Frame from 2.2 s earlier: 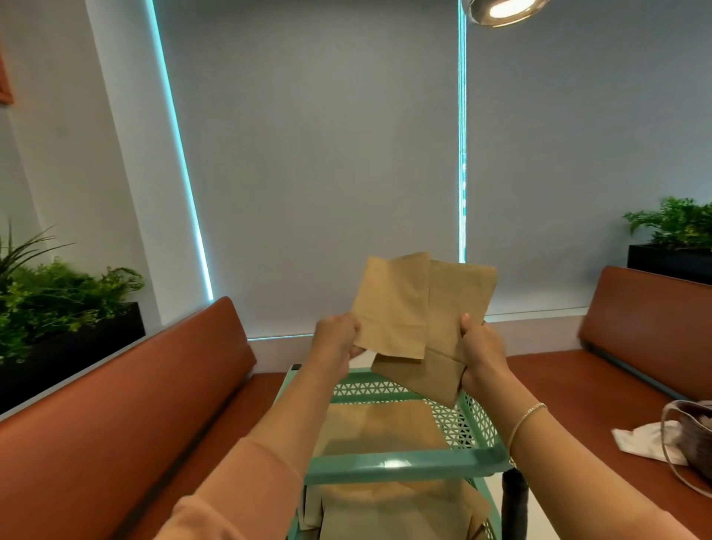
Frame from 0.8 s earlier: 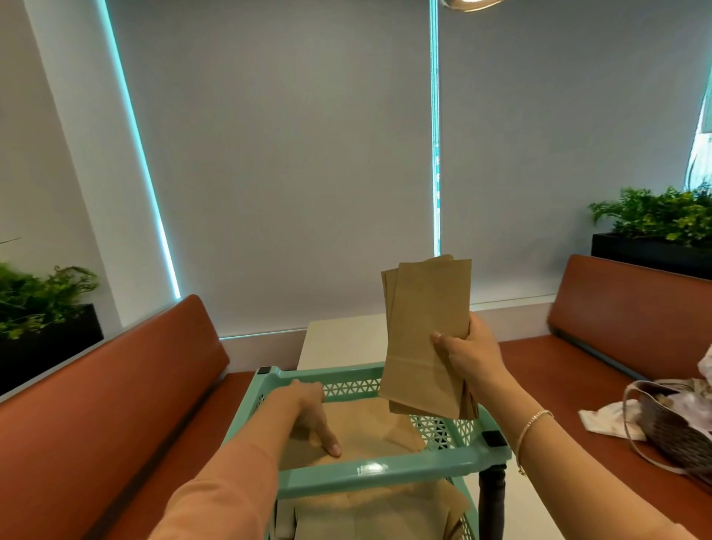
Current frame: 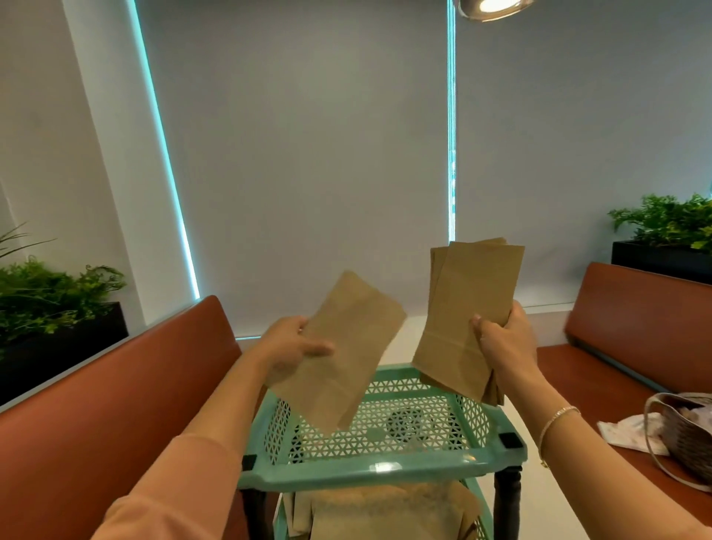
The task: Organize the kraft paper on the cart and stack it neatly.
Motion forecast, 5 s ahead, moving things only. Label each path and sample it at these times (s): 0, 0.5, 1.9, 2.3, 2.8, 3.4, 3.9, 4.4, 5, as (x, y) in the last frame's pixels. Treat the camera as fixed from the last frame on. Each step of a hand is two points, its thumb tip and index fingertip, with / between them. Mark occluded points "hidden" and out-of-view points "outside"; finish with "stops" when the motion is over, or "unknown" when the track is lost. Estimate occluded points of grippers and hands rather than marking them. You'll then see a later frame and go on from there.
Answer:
stack of large kraft paper bags: (467, 321) (392, 347) (370, 355) (380, 395) (378, 394) (370, 397) (371, 422) stops
large kraft paper bag: (340, 351) (370, 353) hidden hidden hidden hidden hidden hidden hidden
left hand: (335, 348)/(332, 332) (376, 350)/(365, 351) (330, 310)/(321, 302) (337, 373)/(331, 354) (333, 386)/(324, 370) (326, 402)/(307, 396) (326, 423)/(304, 413) (316, 427)/(307, 417) (365, 453)/(360, 451)
right hand: (473, 313)/(482, 298) (418, 318)/(411, 317) (413, 384)/(413, 377) (410, 370)/(408, 357) (433, 385)/(424, 357) (423, 390)/(429, 389) (422, 414)/(420, 414) (422, 420)/(428, 419) (374, 487)/(372, 483)

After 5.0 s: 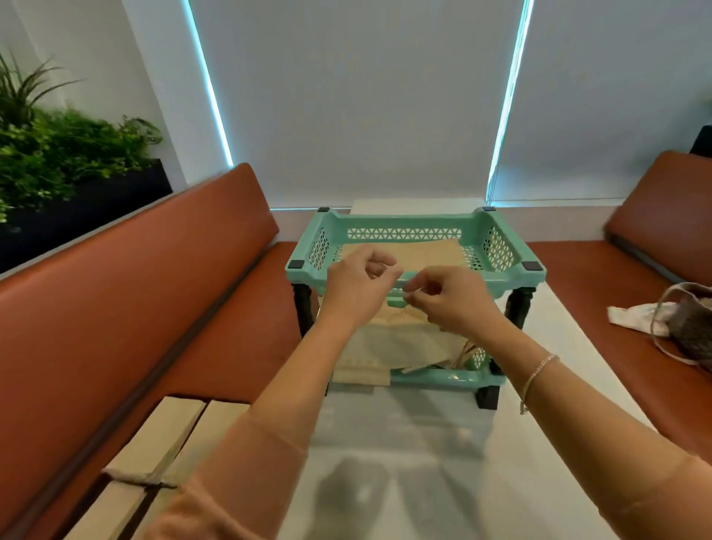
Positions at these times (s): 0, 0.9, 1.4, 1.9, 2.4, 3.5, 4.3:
stack of small kraft paper bags: (378, 347) (373, 338) (379, 377) (357, 387) (360, 386) (366, 373) (373, 378)
left hand: (399, 262)/(394, 261) (362, 325)/(365, 319) (365, 373)/(366, 359) (332, 385)/(341, 379) (335, 375)/(340, 370) (350, 374)/(345, 362) (355, 371)/(346, 360)
right hand: (403, 290)/(401, 288) (388, 334)/(389, 350) (392, 339)/(407, 342) (378, 364)/(398, 362) (423, 327)/(425, 330) (394, 365)/(425, 361) (438, 328)/(440, 321)

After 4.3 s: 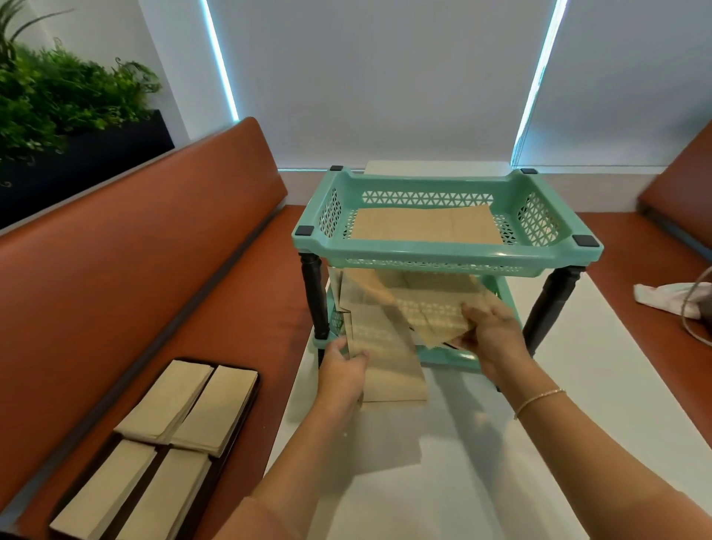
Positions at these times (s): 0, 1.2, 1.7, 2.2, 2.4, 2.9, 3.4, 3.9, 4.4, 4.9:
stack of small kraft paper bags: (386, 354) (415, 380) (410, 343) (377, 342) (377, 343) (377, 344) (383, 338) (378, 337) stops
small kraft paper bag: hidden hidden hidden (437, 309) (436, 311) (449, 298) hidden hidden hidden hidden
small kraft paper bag: hidden hidden hidden hidden hidden hidden hidden (433, 310) (433, 309) (448, 298)
left hand: (367, 348)/(357, 335) (398, 310)/(390, 299) (411, 338)/(398, 334) (376, 340)/(350, 330) (376, 342)/(354, 331) (374, 339)/(352, 330) (375, 329)/(356, 324) (371, 326)/(348, 323) (367, 326)/(340, 321) (366, 331)/(353, 326)
right hand: (461, 305)/(463, 297) (418, 393)/(408, 363) (411, 366)/(415, 330) (433, 340)/(455, 283) (439, 336)/(454, 281) (475, 290)/(469, 279) (409, 343)/(420, 327) (433, 334)/(456, 297) (452, 314)/(471, 294) (476, 288)/(477, 284)

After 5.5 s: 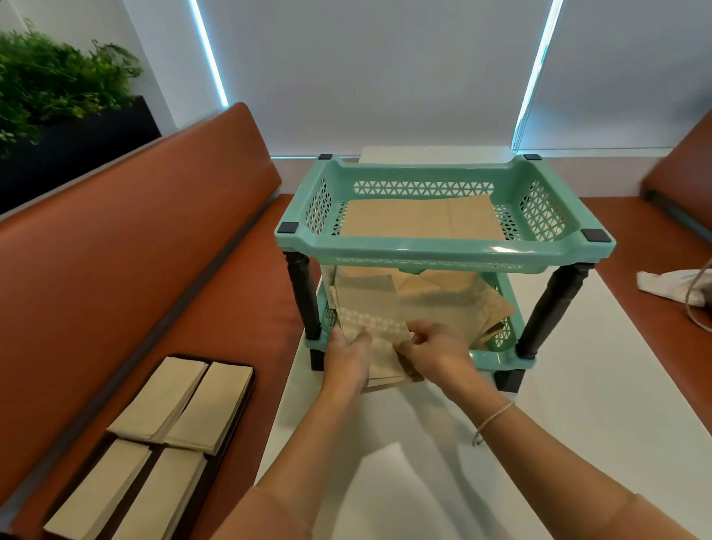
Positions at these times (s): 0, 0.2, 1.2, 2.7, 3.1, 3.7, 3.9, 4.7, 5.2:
stack of small kraft paper bags: (376, 332) (377, 335) (367, 335) (394, 325) (381, 321) (373, 325) (379, 326) (394, 334) (395, 362)
small kraft paper bag: (439, 298) (439, 298) (403, 319) hidden hidden hidden hidden hidden hidden
left hand: (368, 321)/(344, 316) (367, 326)/(339, 318) (360, 319)/(341, 315) (395, 324)/(377, 318) (379, 318)/(350, 315) (373, 318)/(346, 316) (376, 322)/(352, 317) (367, 318)/(388, 316) (366, 314)/(359, 301)
right hand: (396, 337)/(400, 323) (404, 318)/(423, 304) (425, 325)/(426, 323) (397, 336)/(399, 314) (410, 304)/(427, 293) (478, 282)/(482, 286) (483, 276)/(479, 283) (413, 332)/(414, 322) (407, 364)/(396, 356)

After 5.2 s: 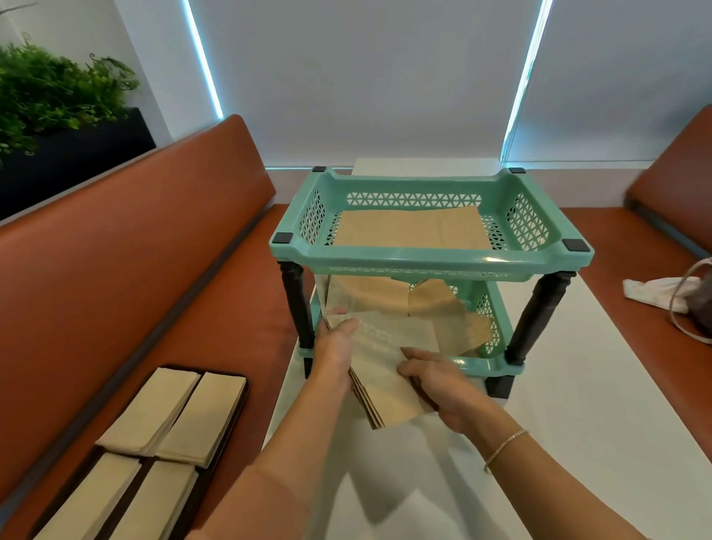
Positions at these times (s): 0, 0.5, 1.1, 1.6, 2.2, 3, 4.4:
stack of small kraft paper bags: (387, 370) (395, 345) (365, 334) (366, 338) (355, 337) (356, 334) (386, 338)
small kraft paper bag: hidden hidden hidden (414, 316) (410, 303) (404, 343) hidden
left hand: (359, 322)/(352, 309) (391, 343)/(379, 336) (363, 337)/(346, 327) (363, 340)/(341, 328) (355, 336)/(333, 329) (346, 327)/(336, 328) (372, 313)/(353, 319)
right hand: (399, 371)/(389, 363) (409, 353)/(402, 338) (400, 345)/(410, 310) (391, 340)/(418, 332) (443, 284)/(448, 275) (426, 309)/(417, 296) (391, 331)/(394, 325)

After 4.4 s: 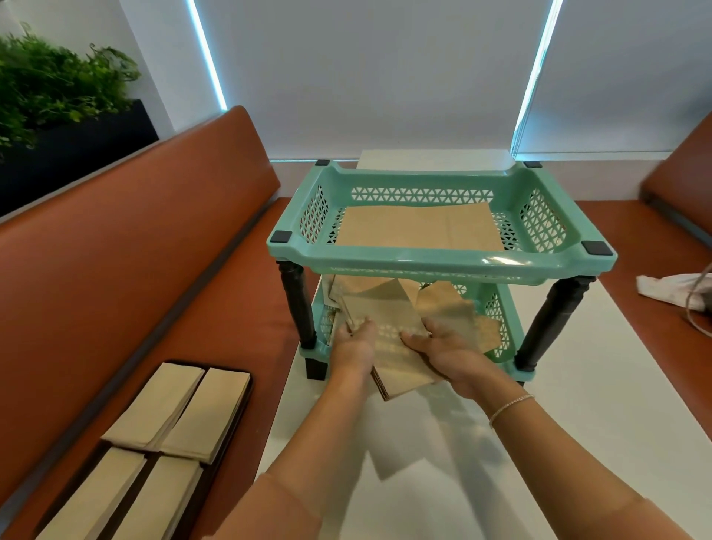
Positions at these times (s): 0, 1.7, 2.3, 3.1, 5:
stack of small kraft paper bags: (392, 338) (381, 335) (382, 336) (387, 335) (375, 328)
small kraft paper bag: (447, 307) (440, 310) (421, 325) (419, 330) hidden
left hand: (377, 313)/(357, 319) (381, 325)/(349, 320) (397, 318)/(355, 312) (364, 316)/(349, 314) (373, 325)/(362, 314)
right hand: (397, 331)/(400, 325) (452, 288)/(461, 288) (426, 318)/(428, 313) (428, 325)/(436, 326) (473, 296)/(470, 298)

